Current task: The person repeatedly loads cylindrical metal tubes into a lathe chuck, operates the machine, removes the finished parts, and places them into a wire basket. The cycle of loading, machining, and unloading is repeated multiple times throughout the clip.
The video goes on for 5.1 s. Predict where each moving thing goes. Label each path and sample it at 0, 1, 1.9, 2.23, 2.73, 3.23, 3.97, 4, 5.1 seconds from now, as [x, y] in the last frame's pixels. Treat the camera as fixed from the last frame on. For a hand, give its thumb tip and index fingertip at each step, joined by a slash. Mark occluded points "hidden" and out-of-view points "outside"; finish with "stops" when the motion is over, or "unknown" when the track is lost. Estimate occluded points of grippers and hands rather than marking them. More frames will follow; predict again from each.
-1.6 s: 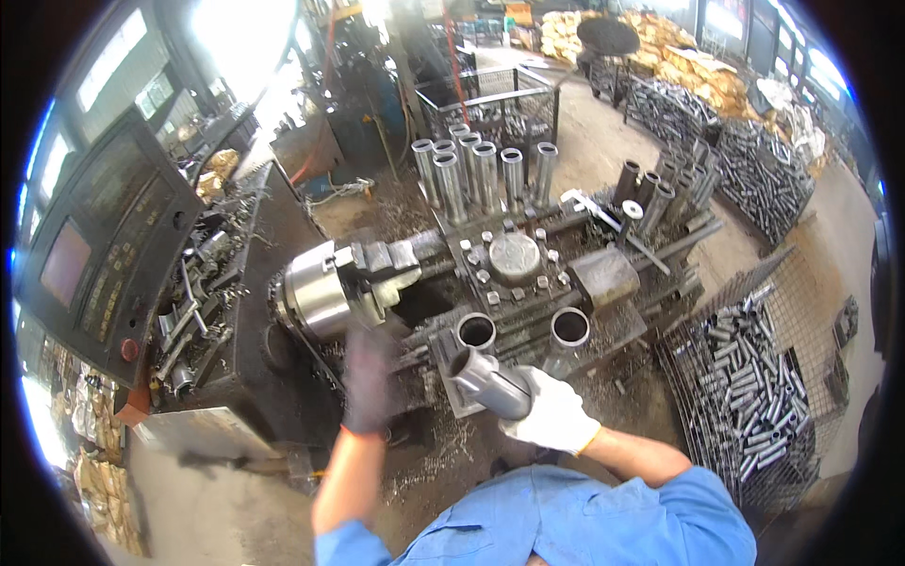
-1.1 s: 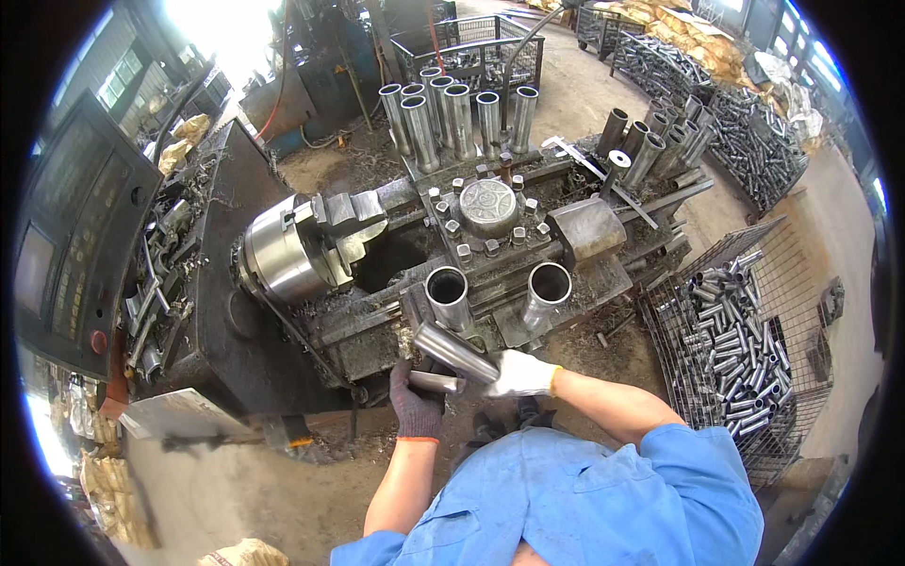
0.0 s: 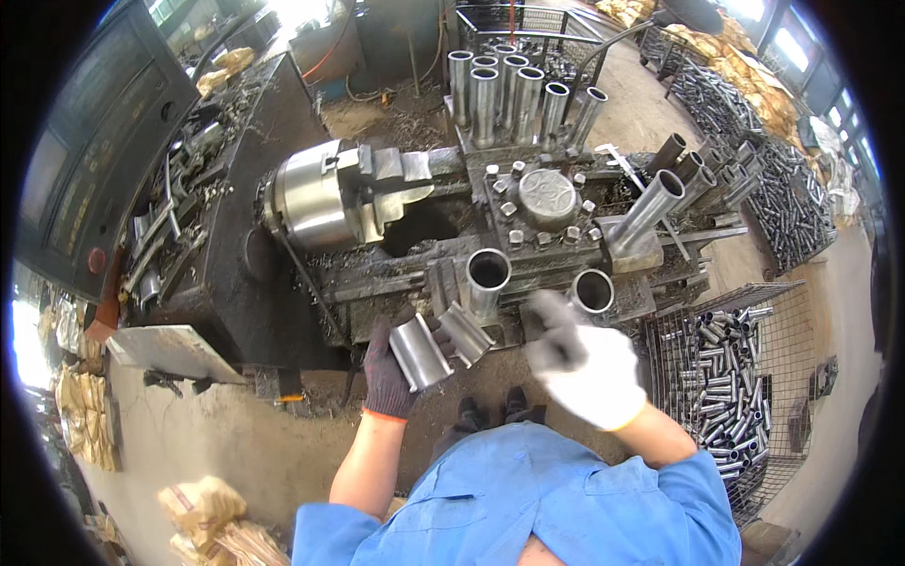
flared steel tube: [645, 214] [645, 214] [645, 214] [645, 214] [645, 214] [645, 214] [627, 186] [625, 193] outside
flared steel tube: [486, 283] [415, 289] [441, 182] [440, 179] [441, 169] [441, 169] [441, 169] [441, 169] hidden
steel half sleeve: [420, 352] [395, 289] hidden hidden hidden hidden hidden hidden hidden
steel half sleeve: [465, 334] [410, 275] hidden hidden hidden hidden hidden hidden hidden
left hand: [376, 318]/[419, 312] [331, 285]/[376, 250] [324, 395]/[332, 393] [274, 427]/[296, 423] [269, 412]/[267, 413] [138, 208]/[112, 197] [469, 475]/[453, 467] [466, 484]/[450, 476] [683, 560]/[691, 548]
right hand: [549, 329]/[551, 286] [405, 332]/[427, 284] [464, 200]/[453, 174] [461, 192]/[452, 175] [512, 137]/[483, 83] [695, 295]/[700, 277] [597, 186]/[614, 155] [590, 187]/[605, 151] outside

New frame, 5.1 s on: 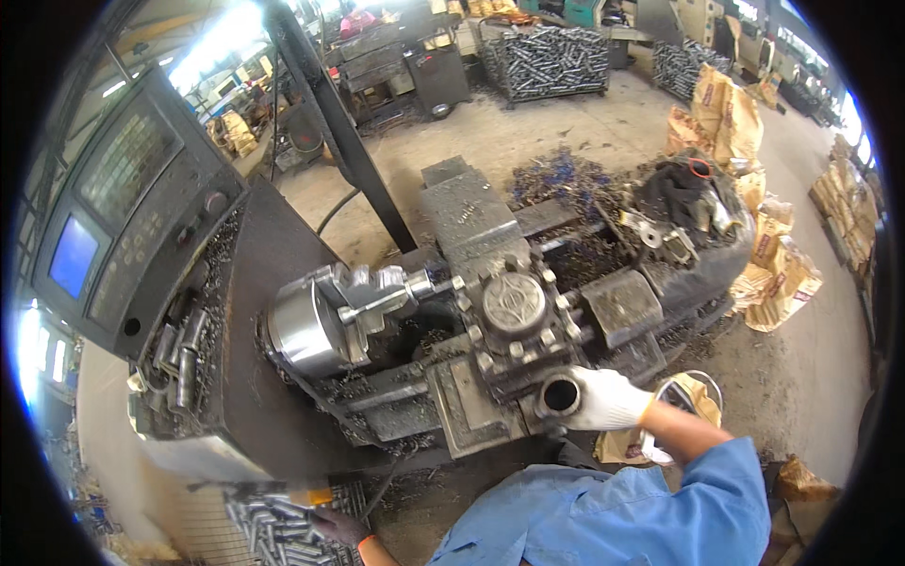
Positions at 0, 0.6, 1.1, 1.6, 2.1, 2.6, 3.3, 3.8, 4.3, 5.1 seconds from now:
flared steel tube: [557, 399] [557, 400] [557, 400] [557, 400] [557, 400] [557, 400] [557, 400] [557, 400] [557, 400] [414, 447]
flared steel tube: [417, 284] [417, 284] [421, 286] [420, 289] [425, 291] [419, 286] [446, 239] [473, 413] [678, 420] hidden
steel half sleeve: hidden hidden hidden hidden hidden hidden [439, 255] [462, 440] [446, 453] [405, 448]
steel half sleeve: hidden hidden hidden hidden hidden hidden [438, 229] [477, 403] [476, 400] [460, 398]
left hand: [318, 510]/[310, 509] [338, 332]/[299, 312] [336, 320]/[302, 293] [337, 321]/[304, 293] [336, 320]/[302, 294] [338, 322]/[304, 295] [364, 313]/[311, 291] [453, 421]/[463, 408] [423, 423]/[455, 417] [389, 415]/[418, 410]
right hand: [559, 418]/[554, 379] [477, 256]/[483, 243] [447, 301]/[455, 295] [436, 302]/[447, 288] [491, 256]/[495, 253] [439, 301]/[442, 294] [486, 268]/[477, 223] [490, 467]/[511, 448] [671, 436]/[678, 428] [465, 423]/[478, 402]

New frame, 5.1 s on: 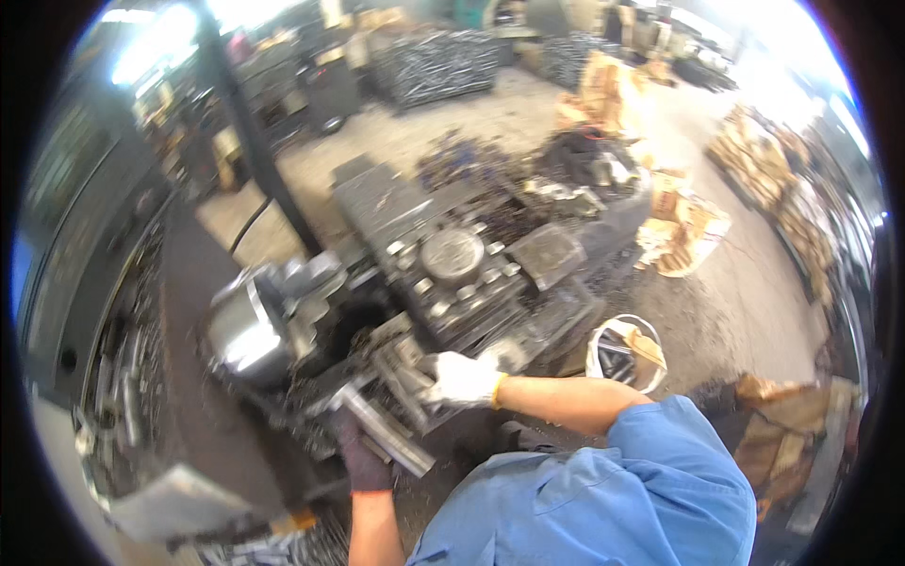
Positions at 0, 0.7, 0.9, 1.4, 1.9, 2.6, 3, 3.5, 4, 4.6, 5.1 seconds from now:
flared steel tube: [385, 430] [353, 225] [368, 257] [353, 271] [346, 270] [346, 270] hidden hidden hidden hidden hidden
steel half sleeve: [373, 440] [352, 240] [368, 268] hidden hidden hidden hidden hidden hidden hidden hidden
steel half sleeve: [414, 374] [342, 225] [360, 255] hidden hidden hidden hidden hidden hidden hidden hidden
left hand: [348, 409]/[374, 398] [331, 426]/[331, 404] [342, 479]/[344, 467] [307, 548]/[316, 537] [280, 536]/[253, 542] [285, 350]/[263, 336] outside [712, 500]/[712, 494] [748, 467]/[746, 460] [690, 527]/[684, 526] outside/[711, 563]
right hand: [425, 397]/[431, 376] [379, 215]/[360, 200] [398, 262]/[377, 244] [376, 283]/[352, 267] [444, 296]/[416, 262] [488, 375]/[471, 364] [447, 486]/[436, 489] outside outside unknown

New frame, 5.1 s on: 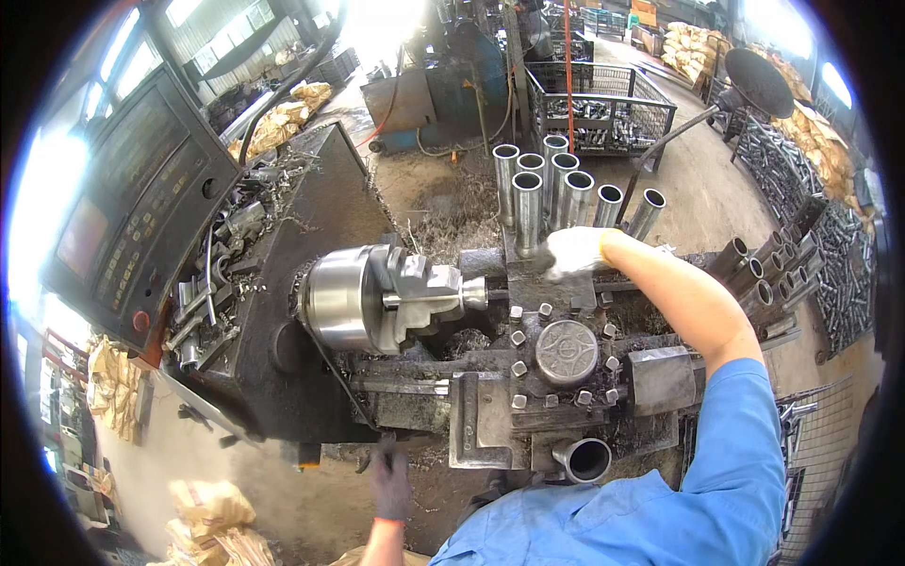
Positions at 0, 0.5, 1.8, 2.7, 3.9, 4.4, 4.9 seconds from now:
flared steel tube: [471, 294] [461, 289] [476, 292] [449, 463] [565, 451] stops
flared steel tube: [581, 460] [581, 460] [484, 406] [504, 404] [452, 429] [425, 450] [419, 415]
steel half sleeve: hidden hidden [466, 301] [454, 456] [433, 451] [409, 453] [453, 450]
steel half sleeve: hidden hidden [468, 285] [469, 447] [469, 447] [454, 435] [450, 414]
left hand: [399, 450]/[395, 442] [413, 371]/[396, 331] [514, 421]/[497, 391] [455, 431]/[456, 417] [407, 411]/[441, 417] [385, 406]/[421, 405] [421, 374]/[446, 355]
right hand: [553, 281]/[552, 271] [477, 314]/[482, 306] [494, 318]/[510, 299] [473, 490]/[484, 489] [458, 484]/[464, 480] [455, 443]/[475, 414] [482, 472]/[459, 368]

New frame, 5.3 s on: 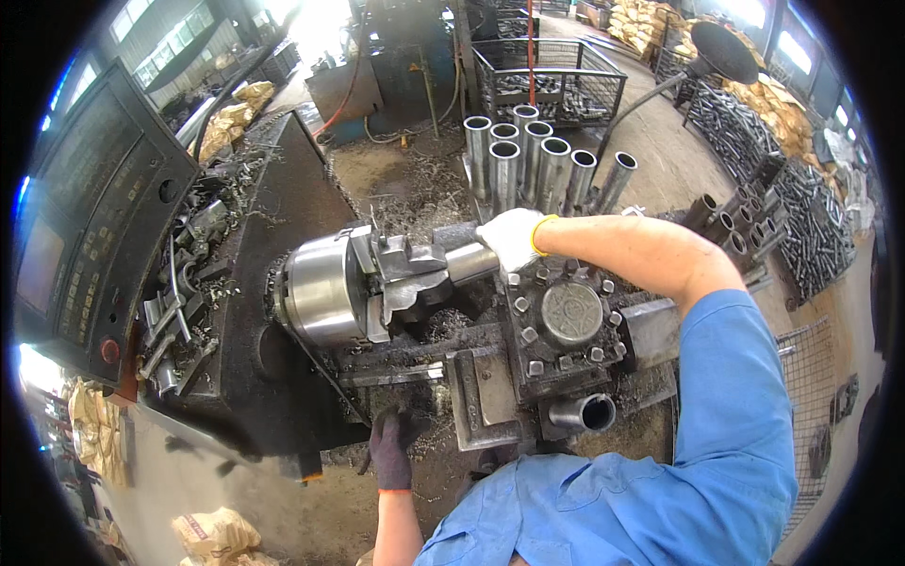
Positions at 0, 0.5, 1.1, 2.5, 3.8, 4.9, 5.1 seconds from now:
flared steel tube: [583, 413] [583, 413] [583, 413] [535, 486] hidden hidden hidden
flared steel tube: [474, 259] [464, 267] [448, 262] [478, 331] hidden hidden hidden
left hand: [393, 418]/[401, 408] [310, 478]/[322, 473] [293, 480]/[312, 481] [536, 488]/[523, 466] outside unknown
right hand: [512, 277]/[494, 247] [492, 287]/[468, 250] [464, 283]/[447, 247] [533, 482]/[516, 451] outside unknown

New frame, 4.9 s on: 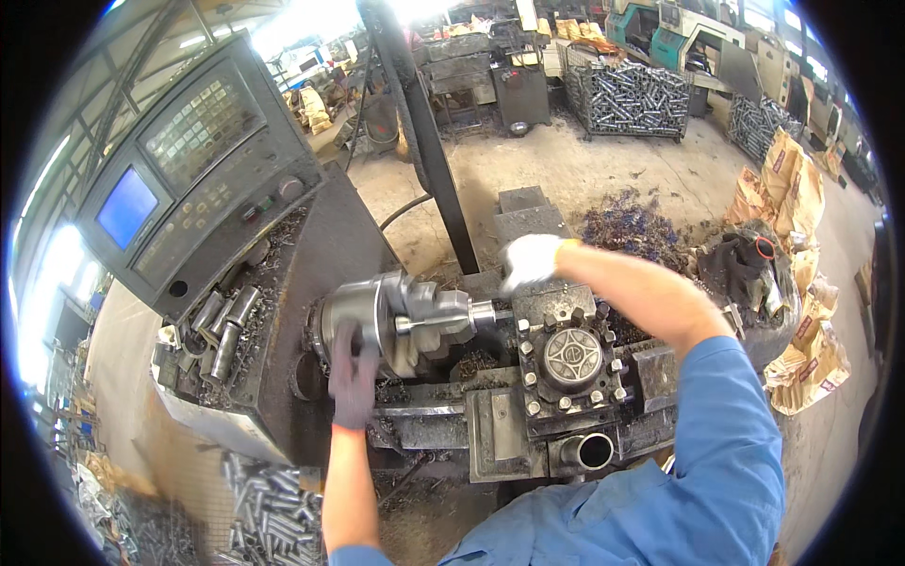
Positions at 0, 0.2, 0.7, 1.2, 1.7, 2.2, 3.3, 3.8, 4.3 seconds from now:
flared steel tube: [478, 313] [477, 312] [509, 291] [473, 458] [671, 499] hidden hidden hidden hidden
flared steel tube: [581, 453] [581, 453] [581, 453] [581, 453] [581, 453] [534, 477] [469, 299] [488, 311] [479, 311]
steel half sleeve: hidden hidden [513, 297] [472, 457] [453, 474] [482, 501] [470, 305] hidden hidden
steel half sleeve: hidden hidden [512, 278] [489, 441] [502, 430] [502, 430] [470, 283] hidden hidden
left hand: [373, 360]/[353, 334] [382, 285]/[367, 266] [401, 335]/[366, 302] [480, 446]/[480, 430] [440, 443]/[468, 440] [468, 460]/[504, 464] [395, 444]/[403, 410] [314, 501]/[334, 503] [320, 503]/[323, 499]
right hand: [526, 284]/[538, 269] [502, 332]/[505, 315] [552, 288]/[541, 263] [501, 492]/[524, 476] [663, 535]/[668, 535] [531, 471]/[538, 445] [519, 321]/[502, 279] [512, 333]/[506, 308] [508, 305]/[491, 264]

